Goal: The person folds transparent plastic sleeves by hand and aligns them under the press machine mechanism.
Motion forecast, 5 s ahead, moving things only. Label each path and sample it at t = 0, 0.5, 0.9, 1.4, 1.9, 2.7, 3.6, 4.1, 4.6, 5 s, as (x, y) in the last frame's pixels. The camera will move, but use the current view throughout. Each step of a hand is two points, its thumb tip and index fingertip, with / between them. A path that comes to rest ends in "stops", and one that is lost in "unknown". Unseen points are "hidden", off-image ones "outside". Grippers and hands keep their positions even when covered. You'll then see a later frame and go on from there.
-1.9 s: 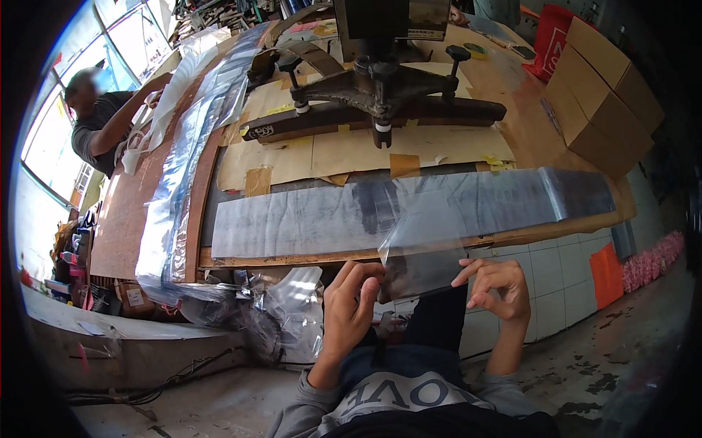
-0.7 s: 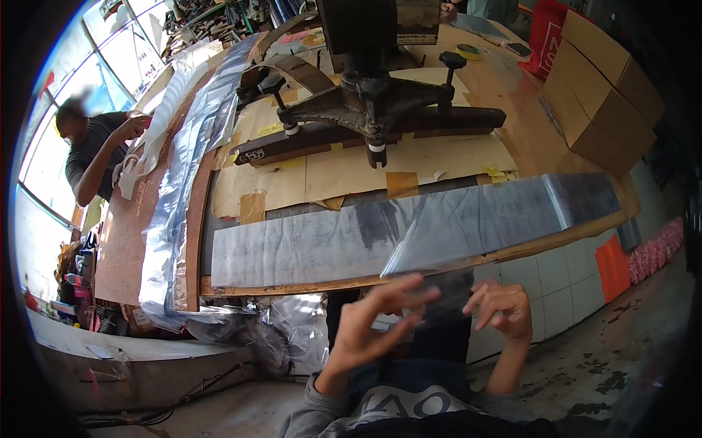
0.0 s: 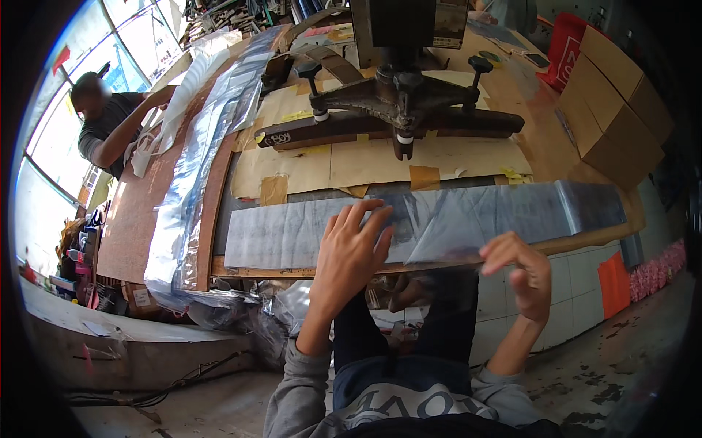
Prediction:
transparent plastic sleeve: (444, 235) (434, 236) (433, 234) (433, 236) (431, 234) (425, 247) (428, 245) (427, 246) (425, 239) hidden
transparent plastic sleeve: (296, 233) (296, 233) (296, 233) (296, 233) (296, 233) (323, 236) (338, 234) (326, 235) (441, 258) (450, 242)
left hand: (387, 236)/(391, 216) (392, 220)/(391, 196) (389, 221)/(391, 199) (394, 221)/(388, 194) (393, 225)/(391, 207) (266, 222)/(261, 216) (262, 225)/(257, 216) (319, 280)/(300, 281) (478, 379)/(482, 339) (434, 285)/(425, 238)
right hand: (516, 271)/(489, 273) (409, 217)/(411, 196) (408, 217)/(410, 198) (407, 217)/(412, 196) (406, 216)/(409, 199) (407, 218)/(412, 198) (402, 219)/(408, 202) (404, 220)/(407, 197) (467, 280)/(471, 274) (530, 282)/(518, 277)

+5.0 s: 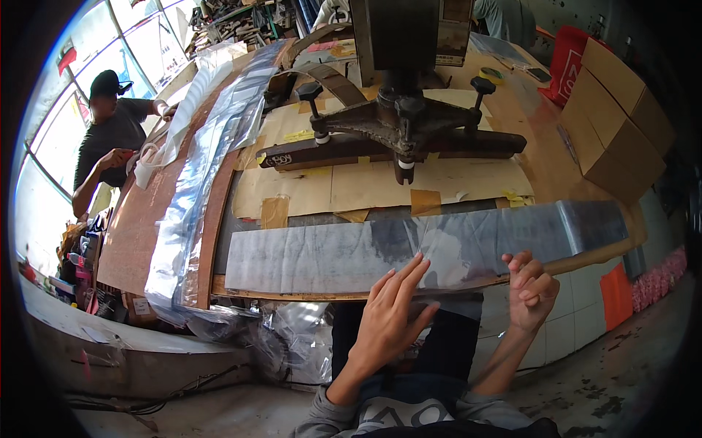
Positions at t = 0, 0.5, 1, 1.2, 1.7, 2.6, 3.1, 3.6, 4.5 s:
transparent plastic sleeve: (450, 268) (463, 262) (441, 271) (432, 265) (415, 254) (410, 254) (411, 252) stops
left hand: (433, 308)/(425, 261) (467, 316)/(480, 282) (440, 326)/(450, 313) (404, 293)/(409, 283) (390, 250)/(386, 232) (387, 239)/(382, 223) (396, 245)/(391, 227) (397, 254)/(392, 231) (376, 226)/(380, 214)
right hand: (530, 306)/(519, 300) (575, 302)/(561, 301) (465, 227)/(470, 227) (448, 223)/(453, 226) (434, 193)/(438, 199) (433, 187)/(433, 191) (440, 180)/(438, 184) (439, 181)/(438, 183) (430, 196)/(432, 193)

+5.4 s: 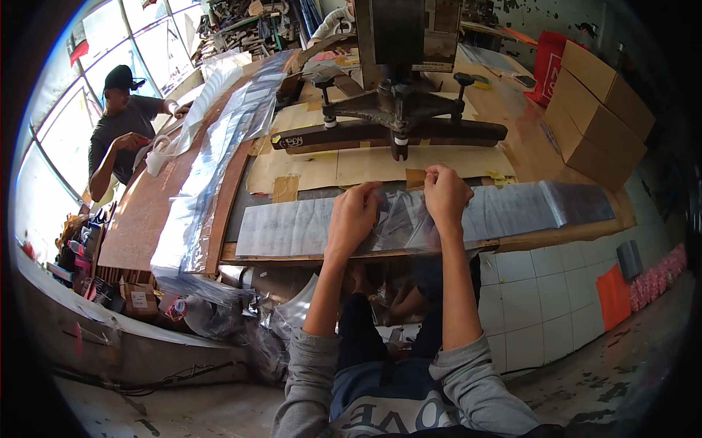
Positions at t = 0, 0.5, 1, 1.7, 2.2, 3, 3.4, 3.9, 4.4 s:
left hand: (374, 194)/(377, 185) (371, 183)/(373, 174) (373, 182)/(376, 173) (378, 179)/(379, 168) (382, 180)/(381, 170) (383, 181)/(381, 175) (381, 179)/(381, 171) (380, 179)/(378, 173) (381, 183)/(378, 180)

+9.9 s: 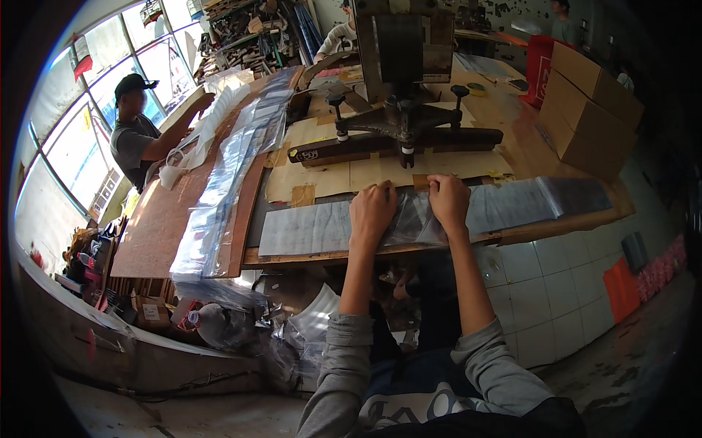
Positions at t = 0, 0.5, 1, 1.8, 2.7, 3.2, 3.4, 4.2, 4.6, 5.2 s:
transparent plastic sleeve: (414, 217) (415, 217) (414, 218) (413, 219) (440, 186) (448, 183) (445, 185) (446, 188) stops
left hand: (391, 187)/(388, 185) (393, 188)/(389, 187) (391, 186)/(387, 181) (386, 199)/(353, 172) (404, 189)/(364, 147) (406, 180)/(395, 156) (404, 181)/(392, 160) (393, 182)/(394, 187) (399, 178)/(391, 167) (415, 192)/(407, 180)
right hand: (432, 182)/(430, 179) (433, 183)/(431, 180) (431, 177)/(429, 175) (451, 252)/(442, 243) (472, 181)/(481, 151) (475, 176)/(481, 149) (468, 179)/(470, 156) (471, 186)/(473, 180) (480, 177)/(480, 173) (486, 174)/(483, 173)

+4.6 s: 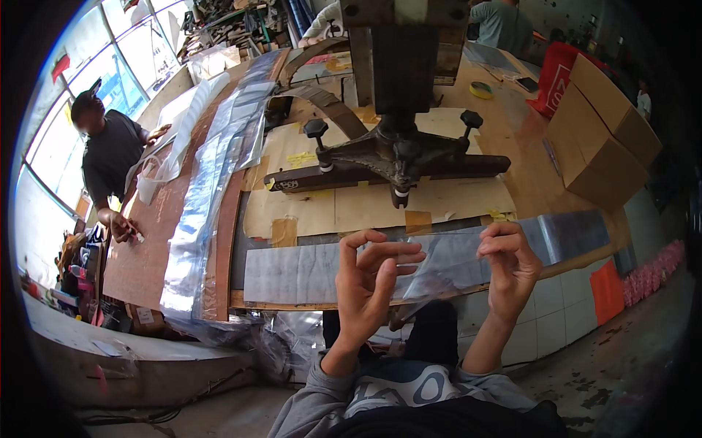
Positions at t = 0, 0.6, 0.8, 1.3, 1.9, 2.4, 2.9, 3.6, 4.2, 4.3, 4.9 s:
transparent plastic sleeve: (444, 263) (446, 264) (437, 260) (421, 259) (416, 258) (416, 261) (404, 252) stops
left hand: (389, 257)/(380, 238) (405, 268)/(398, 253) (394, 257)/(387, 243) (367, 248)/(358, 234) (375, 230)/(371, 218) (385, 238)/(389, 223) (375, 207)/(381, 198) (372, 221)/(378, 201) (370, 224)/(375, 198) (367, 224)/(373, 198) (366, 220)/(372, 197)
right hand: (481, 248)/(483, 250) (488, 246)/(486, 250) (497, 236)/(488, 226) (455, 235)/(466, 223) (451, 220)/(451, 208) (446, 230)/(443, 216) (427, 204)/(421, 198) (426, 200)/(418, 190) (428, 201)/(420, 190) stops

